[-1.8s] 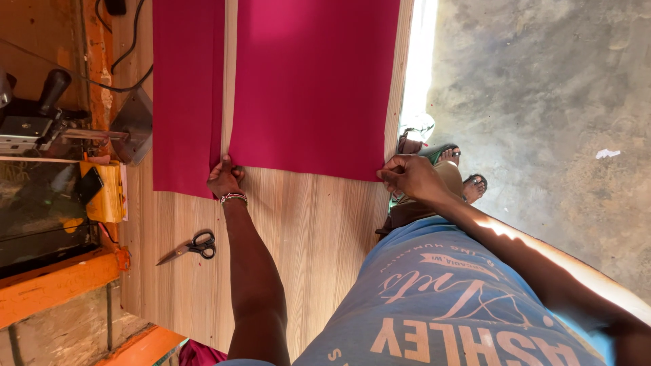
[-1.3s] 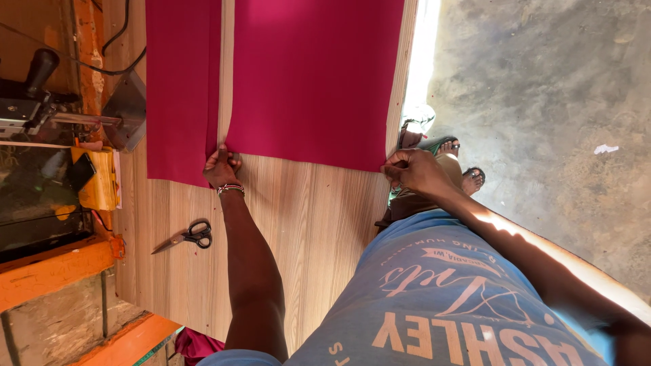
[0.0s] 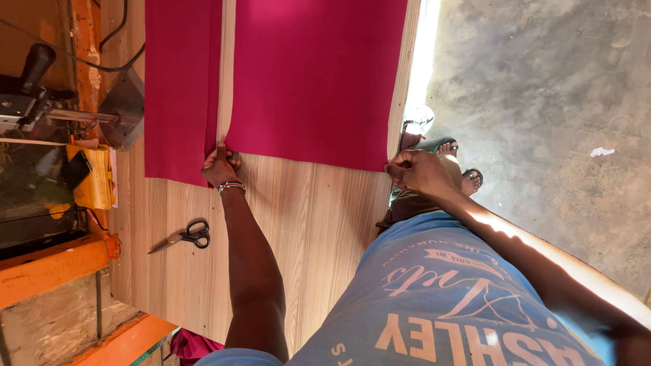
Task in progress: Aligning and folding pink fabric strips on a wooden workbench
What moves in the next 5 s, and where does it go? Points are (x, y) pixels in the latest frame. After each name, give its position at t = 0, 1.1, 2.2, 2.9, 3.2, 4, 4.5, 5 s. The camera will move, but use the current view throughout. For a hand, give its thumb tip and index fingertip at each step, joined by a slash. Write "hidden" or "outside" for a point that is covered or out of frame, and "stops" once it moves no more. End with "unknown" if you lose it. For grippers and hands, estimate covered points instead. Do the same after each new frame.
pink fabric panel: (314, 81) (307, 84) (309, 83) (293, 89) (281, 89) (289, 42) stops
left hand: (222, 144)/(225, 150) (222, 145)/(225, 149) (223, 144)/(226, 148) (224, 143)/(226, 147) (225, 144)/(226, 147) (226, 153)/(225, 152) (210, 171)/(207, 167) (199, 165)/(201, 161)
right hand: (387, 171)/(392, 176) (387, 172)/(392, 175) (388, 169)/(393, 173) (386, 169)/(393, 172) (383, 170)/(394, 175) (411, 158)/(415, 171) (458, 162)/(460, 173) (454, 148)/(458, 164)

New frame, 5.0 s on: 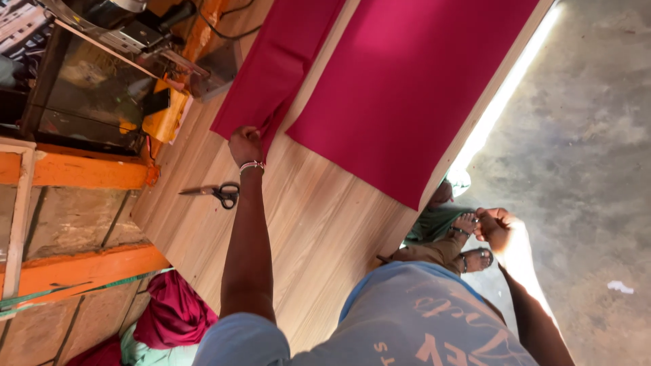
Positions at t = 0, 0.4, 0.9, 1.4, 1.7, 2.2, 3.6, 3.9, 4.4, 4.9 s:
pink fabric panel: (280, 66) (301, 43) (517, 49) (529, 26) (586, 14) (464, 28) (399, 94) (373, 100) (384, 95) (378, 105)
left hand: (254, 137)/(258, 135) (283, 124)/(280, 125) (446, 150)/(435, 146) (550, 180)/(547, 175) (423, 67)/(457, 88) (352, 85)/(343, 88) (298, 123)/(293, 133) (287, 127)/(281, 135) (287, 126)/(283, 126) (288, 126)/(285, 126)
right hand: (480, 214)/(478, 229) (456, 195)/(449, 198) (485, 136)/(480, 140) (539, 112)/(526, 107) (570, 148)/(565, 136) (572, 171)/(564, 172) (456, 201)/(456, 198) (426, 205)/(427, 199) (411, 203)/(411, 201) (414, 207)/(414, 205)

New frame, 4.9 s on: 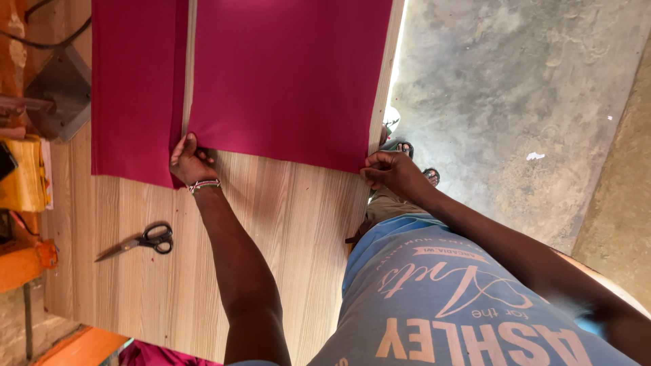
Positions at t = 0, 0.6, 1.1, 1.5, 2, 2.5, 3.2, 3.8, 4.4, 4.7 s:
pink fabric panel: (287, 81) (283, 92) (278, 97) (281, 98) (281, 95) (283, 90) (290, 82) (285, 55) (300, 81) (300, 81)
left hand: (193, 133)/(189, 134) (195, 137)/(192, 137) (195, 135)/(192, 141) (197, 135)/(194, 140) (196, 138)/(192, 143) (196, 138)/(193, 143) (198, 146)/(193, 147) (271, 116)/(239, 102) (198, 144)/(165, 143) (171, 179)/(162, 172)
right hand: (364, 172)/(363, 169) (366, 173)/(369, 172) (366, 173)/(370, 173) (364, 174)/(369, 173) (364, 175)/(367, 176) (364, 174)/(368, 175) (366, 173)/(376, 183) (365, 168)/(366, 174) (559, 222)/(504, 235) (465, 171)/(455, 146)

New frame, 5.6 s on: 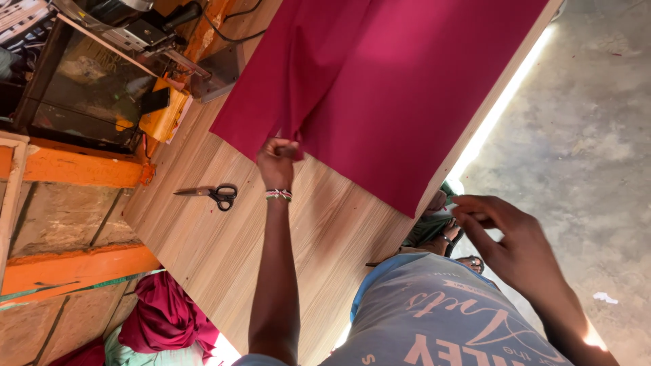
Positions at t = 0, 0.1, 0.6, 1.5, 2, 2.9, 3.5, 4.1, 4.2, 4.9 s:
pink fabric panel: (310, 71) (343, 73) (487, 88) (418, 97) (402, 94) (401, 100) (401, 98) (410, 84) (408, 84) (415, 71)
left hand: (297, 145)/(291, 146) (327, 149)/(320, 150) (444, 182)/(436, 179) (297, 146)/(295, 148) (296, 143)/(290, 148) (291, 140)/(291, 142) (290, 143)/(283, 147) stops
right hand: (459, 217)/(447, 202) (440, 207)/(430, 194) (455, 176)/(450, 178) (437, 218)/(438, 221) (423, 214)/(423, 218) (418, 212)/(418, 215) (417, 214)/(418, 218) stops

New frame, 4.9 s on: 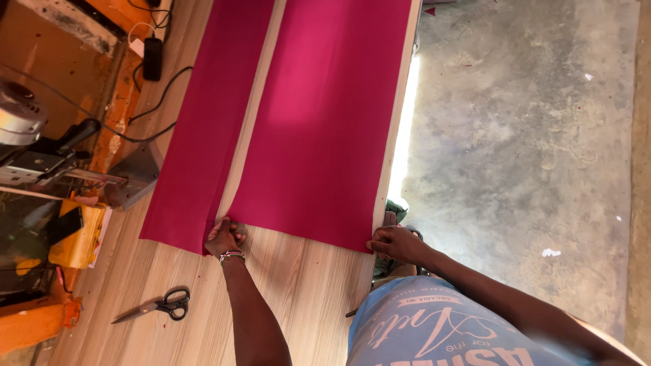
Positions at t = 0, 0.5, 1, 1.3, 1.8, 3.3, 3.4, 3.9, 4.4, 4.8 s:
pink fabric panel: (209, 127) (209, 127) (203, 147) (205, 144) (291, 112) (429, 60) (451, 58) (404, 111) (312, 133) (314, 148)
left hand: (227, 216)/(226, 221) (214, 230)/(196, 225) (205, 233)/(203, 232) (199, 227)/(198, 228) (283, 191)/(286, 191) (427, 133)/(437, 132) (436, 130)/(445, 129) (315, 180)/(313, 184) (216, 198)/(211, 201) (223, 198)/(220, 199)
right hand: (372, 245)/(374, 250) (396, 240)/(401, 249) (404, 236)/(405, 238) (405, 235)/(405, 236) (352, 212)/(339, 203) (487, 177)/(481, 175) (528, 168)/(515, 161) (544, 216)/(534, 221) (363, 244)/(368, 249) (367, 245)/(368, 248)

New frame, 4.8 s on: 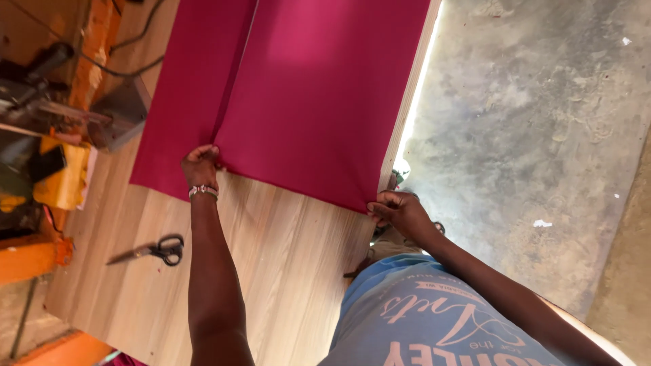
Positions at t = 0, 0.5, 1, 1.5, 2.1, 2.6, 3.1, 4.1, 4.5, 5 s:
pink fabric panel: (320, 97) (327, 127) (331, 123) (332, 121) (331, 129) (329, 130) (326, 129) (340, 92) stops
pink fabric panel: (193, 94) (193, 94) (193, 94) (193, 94) (193, 94) (193, 94) (193, 94) (193, 94) (138, 143) (97, 143)
left hand: (218, 146)/(215, 147) (225, 151)/(224, 152) (225, 151)/(225, 156) (224, 154)/(225, 158) (225, 157)/(224, 162) (225, 157)/(225, 159) (226, 158)/(225, 160) (204, 192)/(191, 188) (196, 190)/(193, 189) (183, 178)/(184, 174)
right hand: (370, 206)/(370, 209) (373, 209)/(374, 210) (373, 210)/(377, 216) (371, 212)/(374, 218) (371, 214)/(375, 221) (370, 214)/(375, 221) (373, 212)/(385, 227) (373, 211)/(386, 225) (396, 204)/(406, 216) (413, 190)/(413, 202)

